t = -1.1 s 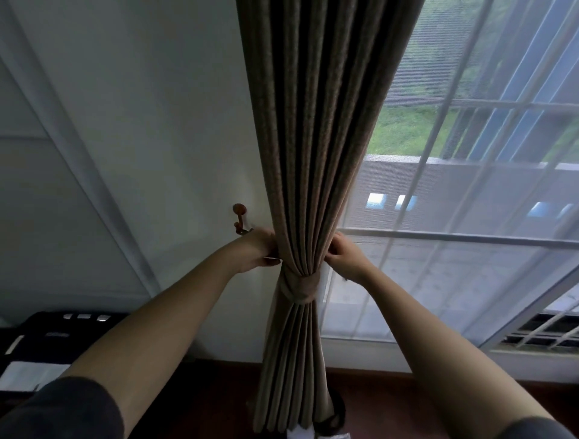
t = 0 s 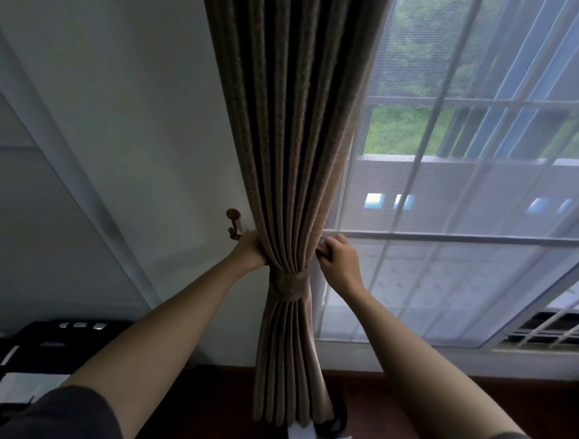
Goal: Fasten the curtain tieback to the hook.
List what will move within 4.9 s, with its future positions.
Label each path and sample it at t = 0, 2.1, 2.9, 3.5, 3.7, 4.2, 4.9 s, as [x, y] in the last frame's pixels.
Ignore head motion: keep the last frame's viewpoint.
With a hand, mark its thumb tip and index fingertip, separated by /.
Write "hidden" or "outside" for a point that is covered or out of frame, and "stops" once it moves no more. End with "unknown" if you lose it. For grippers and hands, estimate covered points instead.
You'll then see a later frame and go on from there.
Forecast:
brown pleated curtain: [291, 181] [290, 182] [299, 185] [302, 187] [303, 186] [295, 190] [292, 186]
brown fabric tieback: [289, 284] [285, 296] [300, 283] [302, 276] [305, 280] [297, 283] [297, 282]
left hand: [276, 249]/[274, 233] [270, 251]/[274, 249] [302, 270]/[275, 249] [313, 290]/[300, 304] [302, 290]/[290, 302] [287, 291]/[287, 296] [290, 292]/[282, 298]
right hand: [318, 248]/[327, 260] [325, 272]/[335, 275] [326, 321]/[317, 311] [309, 330]/[307, 310] [303, 352]/[289, 314] [312, 269]/[304, 283] [315, 265]/[303, 271]

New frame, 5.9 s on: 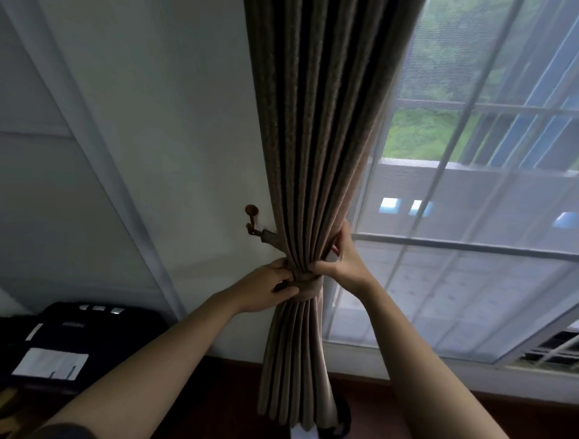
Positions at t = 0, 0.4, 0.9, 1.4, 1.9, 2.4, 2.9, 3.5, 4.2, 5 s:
brown pleated curtain: [317, 181] [321, 176] [309, 168] [300, 170] [294, 175] [298, 187] [280, 186] [288, 179] [293, 189] [293, 212]
brown fabric tieback: [307, 287] [295, 281] [275, 262] [261, 245] [280, 259] [283, 261] [271, 264] [279, 260] stops
left hand: [297, 288]/[301, 281] [280, 283]/[275, 283] [251, 242]/[248, 234] [246, 227]/[249, 223] [251, 235]/[255, 240] [259, 286]/[272, 266] [268, 301]/[266, 294] [254, 227]/[255, 217] [257, 292]/[258, 280] [267, 301]/[258, 308]
right hand: [313, 266]/[322, 222] [298, 259]/[330, 212] [274, 244]/[326, 204] [261, 240]/[317, 205] [288, 260]/[316, 218] [300, 297]/[298, 259] [292, 280]/[282, 258] [287, 231]/[294, 226] [308, 286]/[306, 283] [298, 286]/[303, 285]

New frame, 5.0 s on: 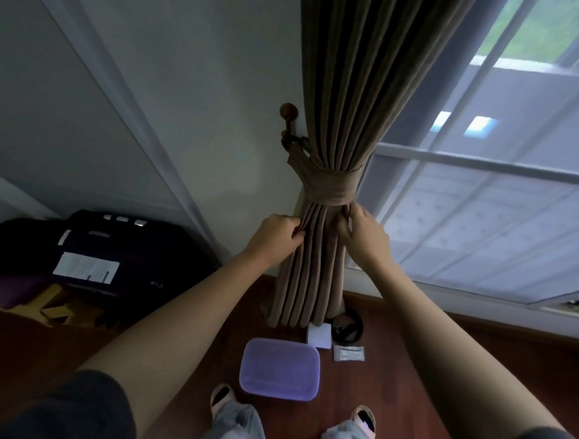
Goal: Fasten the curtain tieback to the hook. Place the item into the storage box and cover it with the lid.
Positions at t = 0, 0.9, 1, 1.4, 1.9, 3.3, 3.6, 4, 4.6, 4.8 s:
brown pleated curtain: [348, 118] [315, 321] stops
purple plastic storage box: [280, 372] [280, 372] [280, 372] [280, 372] [280, 372] [360, 405] stops
purple plastic lid: [280, 368] [280, 368] [280, 368] [280, 368] [280, 368] [359, 397] [360, 397] [360, 396] [366, 394] [392, 385]
left hand: [303, 232]/[292, 238] [301, 307]/[294, 287] [300, 339]/[294, 317] [293, 410]/[278, 385] [276, 397]/[261, 384] [332, 394]/[321, 389] [332, 393]/[323, 384] [336, 377]/[327, 369] [339, 372]/[331, 371] [347, 368]/[343, 359]
right hand: [341, 216]/[346, 215] [352, 303]/[348, 294] [352, 337]/[350, 324] [333, 410]/[342, 379] [316, 392]/[325, 372] [397, 412]/[402, 401] [398, 412]/[404, 400] [395, 410]/[402, 399] [406, 407]/[406, 402] [433, 414]/[432, 414]

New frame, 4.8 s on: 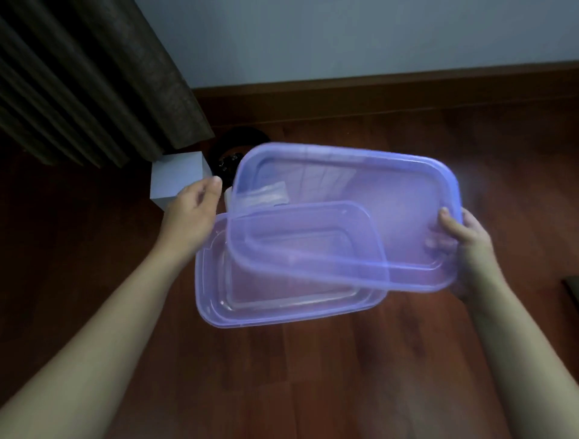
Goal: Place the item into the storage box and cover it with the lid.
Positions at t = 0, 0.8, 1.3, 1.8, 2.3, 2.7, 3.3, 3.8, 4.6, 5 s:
purple plastic lid: [346, 215] [423, 218] stops
small white cardboard box: [178, 177] [178, 177] [178, 177] [178, 177] [178, 177] [183, 178] [166, 204] [282, 253] [305, 237] [271, 246]
left hand: [220, 181]/[219, 180] [226, 237]/[204, 212] [226, 234]/[203, 213] [237, 241]/[208, 211] [201, 193]/[182, 175] [207, 196]/[180, 182] [183, 201]/[143, 192] [257, 238]/[279, 249] [309, 271]/[333, 244] [264, 281]/[262, 266]
right hand: [440, 209]/[439, 209] [442, 270]/[452, 292] [362, 239]/[378, 213] [380, 249]/[375, 236] stops

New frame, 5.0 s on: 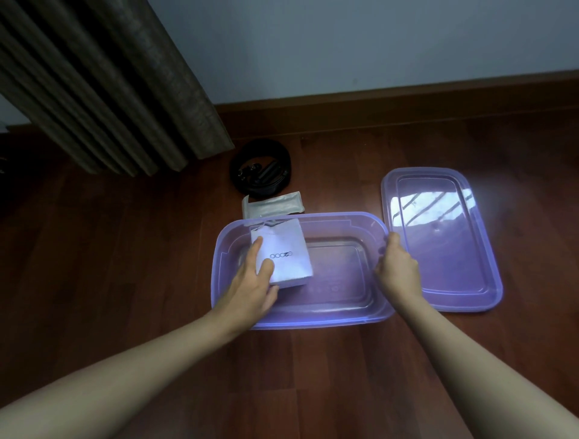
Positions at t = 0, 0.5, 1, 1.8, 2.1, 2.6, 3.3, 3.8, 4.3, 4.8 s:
small white cardboard box: [281, 253] [262, 258] [260, 260] [259, 255] stops
coiled black belt: [261, 168] [261, 168] [261, 168] [260, 174] [262, 181] [281, 170] [336, 276] [336, 270] stops
small black cylindrical device: [269, 171] [269, 171] [269, 171] [269, 171] [269, 171] [269, 171] [269, 171] [268, 167] [257, 181] [337, 269]
left hand: [274, 286]/[272, 271] [253, 279]/[295, 265] [271, 285]/[287, 251] [253, 185]/[246, 189] [256, 192]/[241, 180] [264, 183]/[258, 175] [304, 255]/[315, 245] [273, 185]/[278, 167] [261, 195]/[264, 194] [320, 273]/[324, 274]
right hand: [390, 259]/[387, 244] [389, 259]/[385, 245] [388, 258]/[385, 244] [390, 259]/[387, 244] [390, 260]/[386, 245] [385, 251]/[387, 241] [388, 238]/[379, 237] [364, 262]/[384, 239] stops

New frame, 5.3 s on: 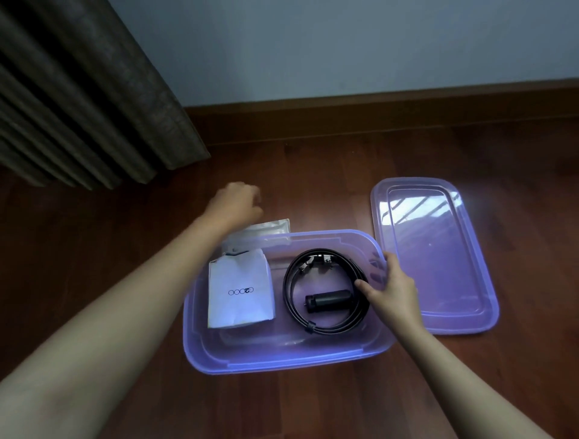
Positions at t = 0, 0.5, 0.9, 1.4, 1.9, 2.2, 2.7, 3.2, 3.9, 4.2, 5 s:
purple plastic lid: [433, 251] [433, 251] [433, 251] [433, 251] [433, 251] [433, 251] [430, 247] [446, 233] [308, 272] [288, 286] [294, 287]
flat white plastic packet: [260, 231] [260, 223] [308, 201] [331, 259] [322, 256] [320, 258] [326, 259] stops
left hand: [252, 212]/[252, 201] [238, 216]/[236, 216] [293, 212]/[280, 207] [301, 260]/[303, 273] [286, 275]/[271, 242] [280, 310]/[265, 264] [286, 307]/[265, 253] [304, 362]/[309, 324] [216, 267]/[197, 237] [199, 285]/[182, 257] [190, 255]/[205, 268]
right hand: [355, 284]/[374, 259] [355, 283]/[372, 258] [356, 282]/[374, 255] [365, 287]/[365, 250] [363, 288]/[346, 263] [361, 284]/[345, 263] [448, 309]/[464, 352] [473, 281]/[502, 297] [393, 270]/[408, 263] [376, 280]/[384, 266] [365, 252]/[381, 243]

